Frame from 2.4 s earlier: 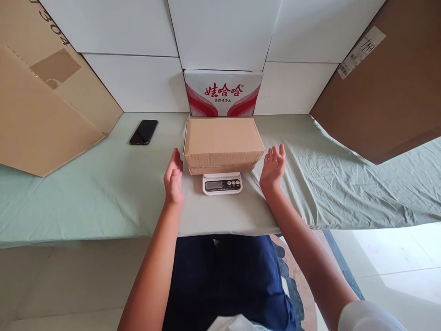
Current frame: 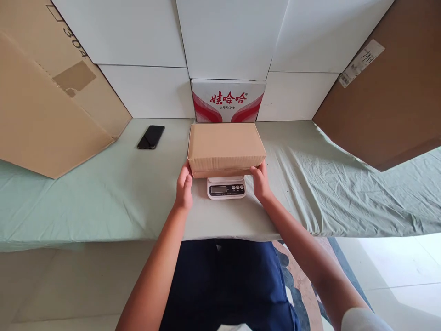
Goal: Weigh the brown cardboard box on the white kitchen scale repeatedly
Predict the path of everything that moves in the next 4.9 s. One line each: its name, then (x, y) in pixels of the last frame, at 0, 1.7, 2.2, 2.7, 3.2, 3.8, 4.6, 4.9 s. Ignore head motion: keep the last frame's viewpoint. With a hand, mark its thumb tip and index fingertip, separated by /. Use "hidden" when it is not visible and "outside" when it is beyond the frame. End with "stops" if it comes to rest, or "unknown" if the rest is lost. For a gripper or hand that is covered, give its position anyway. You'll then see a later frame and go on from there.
small brown cardboard box: (226, 149) (224, 130) (224, 130) (224, 130) (223, 130) (232, 138) (230, 150) (230, 150)
left hand: (187, 176)/(193, 158) (191, 136)/(196, 132) (185, 135)/(189, 131) (186, 135)/(190, 131) (202, 139)/(204, 133) (197, 172)/(200, 149) (192, 177)/(196, 158) (183, 175)/(187, 155)
right hand: (251, 168)/(250, 155) (250, 137)/(255, 130) (268, 134)/(268, 133) (264, 134)/(264, 131) (249, 132)/(241, 128) (259, 157)/(266, 137) (256, 164)/(262, 147) (277, 157)/(283, 141)

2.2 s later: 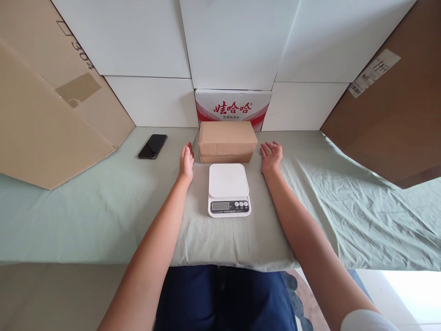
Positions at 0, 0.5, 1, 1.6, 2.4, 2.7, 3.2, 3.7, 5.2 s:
small brown cardboard box: (227, 141) (227, 141) (227, 141) (236, 151) (233, 164) stops
left hand: (186, 145)/(191, 141) (187, 145)/(193, 141) (204, 150)/(207, 143) (197, 190)/(201, 162) (191, 194)/(197, 171) (181, 192)/(187, 168) (183, 192)/(191, 169) (182, 191)/(189, 168) (185, 186)/(189, 171)
right hand: (274, 145)/(274, 143) (270, 145)/(270, 141) (254, 144)/(246, 138) (266, 172)/(273, 150) (263, 179)/(268, 159) (285, 172)/(291, 154) (285, 168)/(285, 156) (283, 166)/(275, 158) (278, 170)/(269, 156)

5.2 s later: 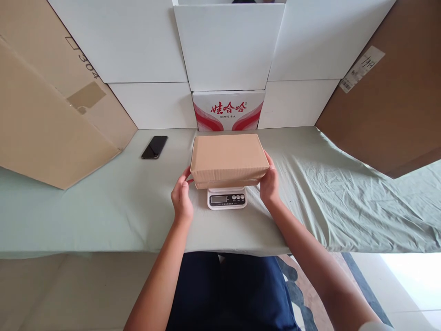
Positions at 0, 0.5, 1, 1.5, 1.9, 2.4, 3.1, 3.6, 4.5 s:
small brown cardboard box: (229, 160) (227, 160) (224, 137) (223, 140) (225, 140) (226, 140) (225, 140) (226, 136) (229, 159)
left hand: (185, 181)/(189, 169) (195, 181)/(195, 166) (184, 154)/(194, 143) (196, 150)/(201, 145) (197, 149)/(205, 144) (191, 147)/(193, 144) (202, 149)/(205, 144) (198, 162)/(199, 146) (199, 189)/(198, 167)
right hand: (270, 164)/(262, 152) (260, 170)/(254, 158) (250, 150)/(252, 133) (245, 146)/(245, 135) (245, 148)/(247, 136) (250, 148)/(254, 137) (244, 149)/(243, 139) (247, 156)/(253, 134) (253, 180)/(255, 163)

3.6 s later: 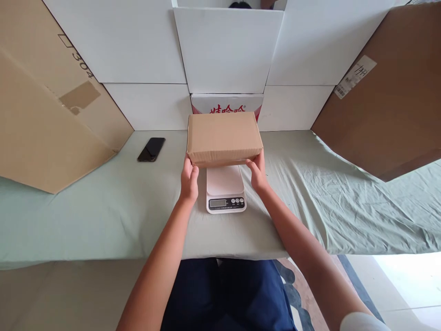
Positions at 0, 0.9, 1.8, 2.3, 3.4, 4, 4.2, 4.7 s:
small brown cardboard box: (225, 139) (228, 163) (228, 163) (228, 163) (228, 162) (223, 140) stops
left hand: (197, 165)/(197, 149) (198, 194)/(197, 170) (192, 191)/(187, 169) (183, 189)/(184, 170) (193, 192)/(197, 171) (196, 150)/(198, 146) (197, 151)/(199, 147) (172, 148)/(172, 141)
right hand: (246, 159)/(252, 138) (252, 183)/(254, 166) (260, 179)/(267, 160) (263, 175)/(266, 160) (258, 179)/(257, 162) (241, 149)/(246, 134) (242, 150)/(246, 135) (267, 145)/(271, 138)

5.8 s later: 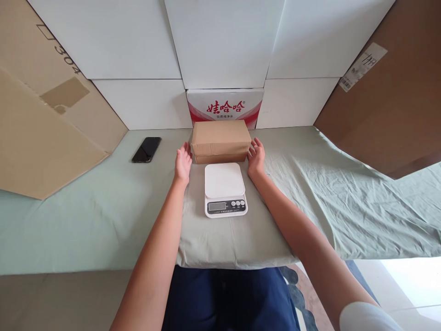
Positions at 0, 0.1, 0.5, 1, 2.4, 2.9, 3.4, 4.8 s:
small brown cardboard box: (220, 141) (220, 141) (221, 141) (222, 136) (225, 164) (225, 163) (225, 163) (226, 132)
left hand: (176, 149)/(188, 140) (178, 149)/(191, 140) (187, 149)/(199, 143) (187, 149)/(199, 142) (179, 195)/(192, 173) (178, 195)/(191, 172) (173, 195)/(184, 169) (193, 154)/(198, 140)
right hand: (254, 146)/(254, 138) (252, 146)/(253, 138) (246, 147)/(242, 138) (243, 146)/(244, 134) (254, 181)/(258, 159) (266, 176)/(268, 155) (280, 166)/(277, 152) (251, 146)/(254, 135)

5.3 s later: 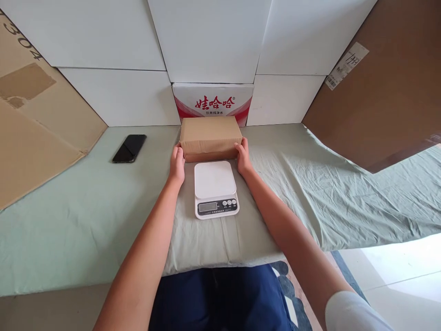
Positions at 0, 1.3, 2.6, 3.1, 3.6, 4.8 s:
small brown cardboard box: (211, 138) (212, 144) (214, 162) (214, 162) (213, 162) (211, 136)
left hand: (179, 147)/(186, 142) (173, 187)/(180, 165) (174, 200)/(181, 173) (158, 196)/(160, 168) (168, 199)/(175, 172) (175, 144)/(188, 138)
right hand: (235, 143)/(235, 138) (247, 170)/(248, 145) (252, 181)/(253, 155) (272, 166)/(267, 149) (261, 174)/(255, 155) (236, 139)/(235, 132)

